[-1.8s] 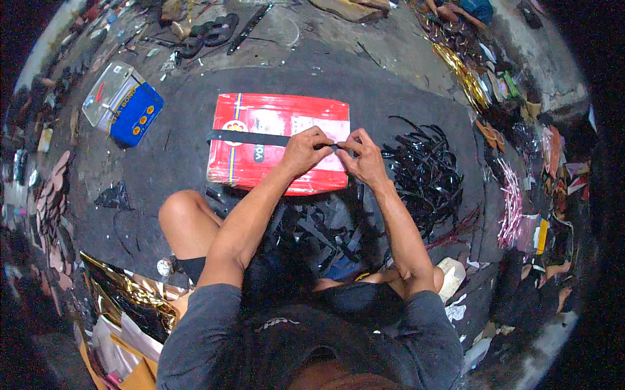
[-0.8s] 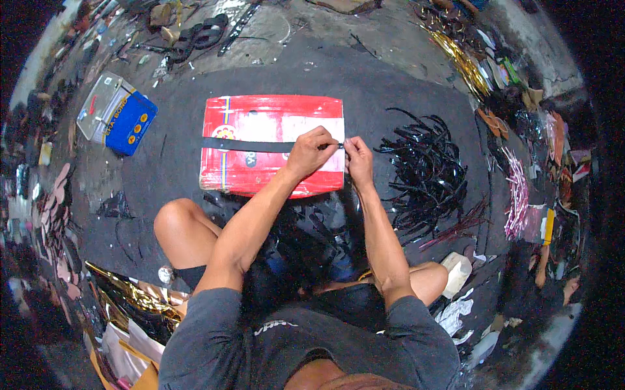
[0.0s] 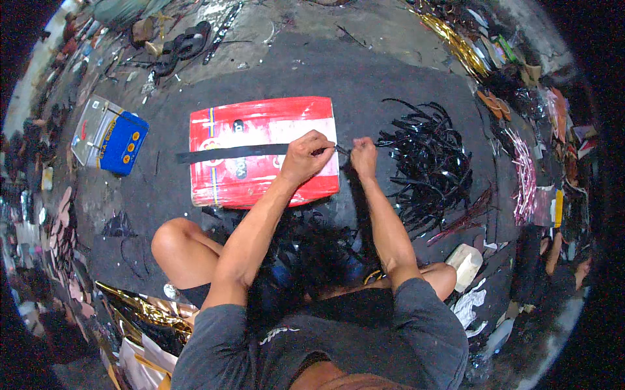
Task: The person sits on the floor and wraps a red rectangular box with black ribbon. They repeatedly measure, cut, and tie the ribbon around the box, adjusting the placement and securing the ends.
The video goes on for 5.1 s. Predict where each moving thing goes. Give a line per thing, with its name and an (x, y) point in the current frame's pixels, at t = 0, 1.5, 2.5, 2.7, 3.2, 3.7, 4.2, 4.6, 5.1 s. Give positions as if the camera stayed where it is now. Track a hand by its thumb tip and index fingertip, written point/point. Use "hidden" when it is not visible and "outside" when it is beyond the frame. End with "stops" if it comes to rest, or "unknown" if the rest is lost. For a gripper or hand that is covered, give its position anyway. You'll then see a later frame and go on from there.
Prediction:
black ribbon strip: (266, 149) (348, 157) (373, 182) (439, 170) hidden hidden hidden hidden hidden
black ribbon strip: hidden hidden hidden hidden hidden (327, 241) (253, 156) (256, 150) (258, 151)
left hand: (331, 148)/(331, 146) (332, 147)/(332, 145) (325, 161)/(337, 145) (329, 162)/(337, 146) (347, 216)/(353, 204) (312, 235)/(302, 229) (167, 139)/(163, 134) (313, 147)/(312, 132) (324, 151)/(321, 144)
right hand: (355, 140)/(358, 143) (360, 145)/(361, 151) (394, 162)/(398, 164) (439, 164)/(442, 171) (329, 228)/(334, 222) (348, 257)/(347, 252) (331, 162)/(333, 166) (319, 146)/(323, 136) (330, 150)/(332, 144)

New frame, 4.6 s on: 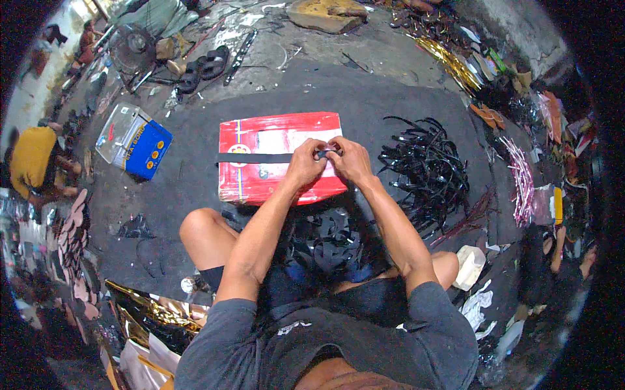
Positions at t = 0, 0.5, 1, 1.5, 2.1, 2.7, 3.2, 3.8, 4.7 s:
black ribbon strip: (275, 158) (278, 158) (278, 159) (278, 158) (280, 160) (282, 159) (293, 159) (300, 155) (356, 167)
left hand: (324, 156)/(323, 143) (334, 158)/(331, 152) (331, 160)/(330, 153) (330, 156)/(329, 154) (338, 154)/(337, 153) stops
right hand: (329, 154)/(332, 146) (338, 157)/(340, 152) (339, 160)/(340, 153) (338, 155)/(341, 147) (346, 150)/(347, 156) (350, 141)/(354, 145) (367, 161)/(370, 163) (347, 132)/(347, 140) (372, 162)/(376, 166)

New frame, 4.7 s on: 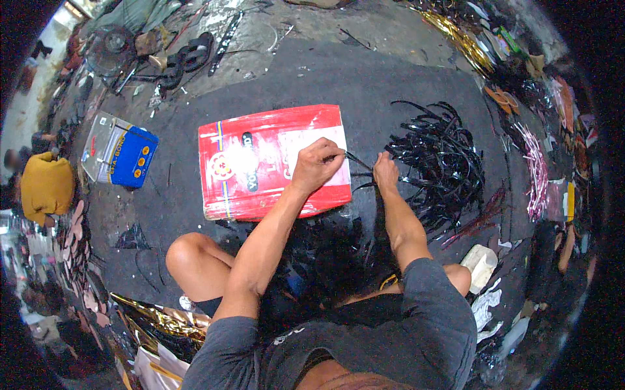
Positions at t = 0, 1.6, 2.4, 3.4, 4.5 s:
black ribbon strip: hidden (325, 253) (296, 239) (263, 166) (266, 161)
left hand: (342, 155)/(341, 154) (316, 266)/(318, 248) (266, 268)/(272, 230) (328, 155)/(326, 147) (325, 152)/(323, 150)
right hand: (380, 154)/(384, 158) (369, 214)/(375, 211) (339, 247)/(336, 225) (333, 149)/(335, 140) (337, 151)/(340, 145)

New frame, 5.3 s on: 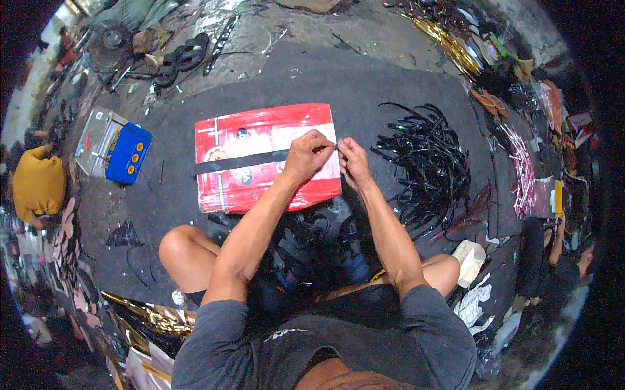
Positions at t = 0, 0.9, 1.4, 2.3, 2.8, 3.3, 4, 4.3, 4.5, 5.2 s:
black ribbon strip: (264, 158) (274, 153) (286, 149) (349, 157) (352, 160) (426, 164) hidden hidden hidden hidden
black ribbon strip: hidden hidden hidden hidden hidden hidden (362, 243) (376, 245) (393, 249) (457, 233)
left hand: (329, 147)/(328, 145) (331, 147)/(329, 147) (329, 147)/(329, 145) (331, 147)/(331, 145) (327, 157)/(334, 147) (354, 199)/(360, 187) (354, 249)/(357, 231) (353, 260)/(355, 244) (357, 257)/(356, 230) (313, 268)/(314, 258)
right hand: (339, 141)/(339, 148) (357, 145)/(360, 148) (347, 120)/(342, 128) (364, 145)/(366, 151) (369, 148)/(373, 153) (430, 152)/(431, 155) (368, 243)/(368, 229) (414, 235)/(417, 227) (436, 223)/(436, 221) (583, 195)/(575, 189)

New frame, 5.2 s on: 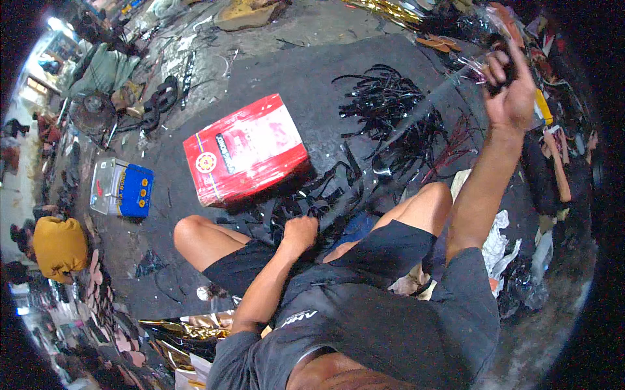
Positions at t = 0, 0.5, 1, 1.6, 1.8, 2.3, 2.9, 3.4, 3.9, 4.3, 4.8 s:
black ribbon strip: (395, 136) (304, 168) (232, 157) (239, 156) (238, 157) (238, 156) (238, 156) (243, 159) (245, 154) (245, 156) (292, 139)
left hand: (311, 233)/(309, 224) (296, 182)/(295, 172) (175, 167)/(173, 163) (284, 135)/(280, 131) (284, 137)/(280, 133) (284, 135)/(281, 131) (282, 133)/(280, 132) (284, 133)/(283, 133) (292, 129)/(291, 127) stops
right hand: (497, 43)/(486, 44) (330, 147)/(339, 141) (278, 131)/(277, 130) (286, 132)/(288, 126) (290, 133)/(289, 127) (292, 132)/(290, 126) (293, 129)/(292, 125) (292, 126)/(297, 123) (303, 120)/(304, 126) (293, 109)/(300, 112) (340, 132)/(346, 133)

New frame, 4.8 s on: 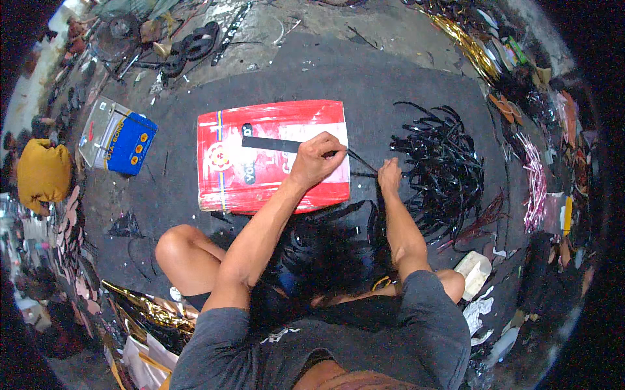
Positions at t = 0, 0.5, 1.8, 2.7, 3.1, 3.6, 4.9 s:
black ribbon strip: (332, 151) (322, 150) (373, 173) hidden hidden hidden hidden
black ribbon strip: hidden hidden hidden (335, 248) (493, 243) (367, 277) (265, 153)
left hand: (341, 150)/(342, 149) (340, 150)/(340, 147) (335, 157)/(349, 144) (336, 250)/(332, 236) (322, 287)/(340, 264) (359, 294)/(385, 268) (325, 152)/(328, 143)
right hand: (384, 160)/(388, 163) (351, 120)/(350, 126) (395, 170)/(399, 170) (350, 258)/(349, 246) (465, 233)/(463, 225) (364, 282)/(366, 264) (333, 151)/(338, 144)

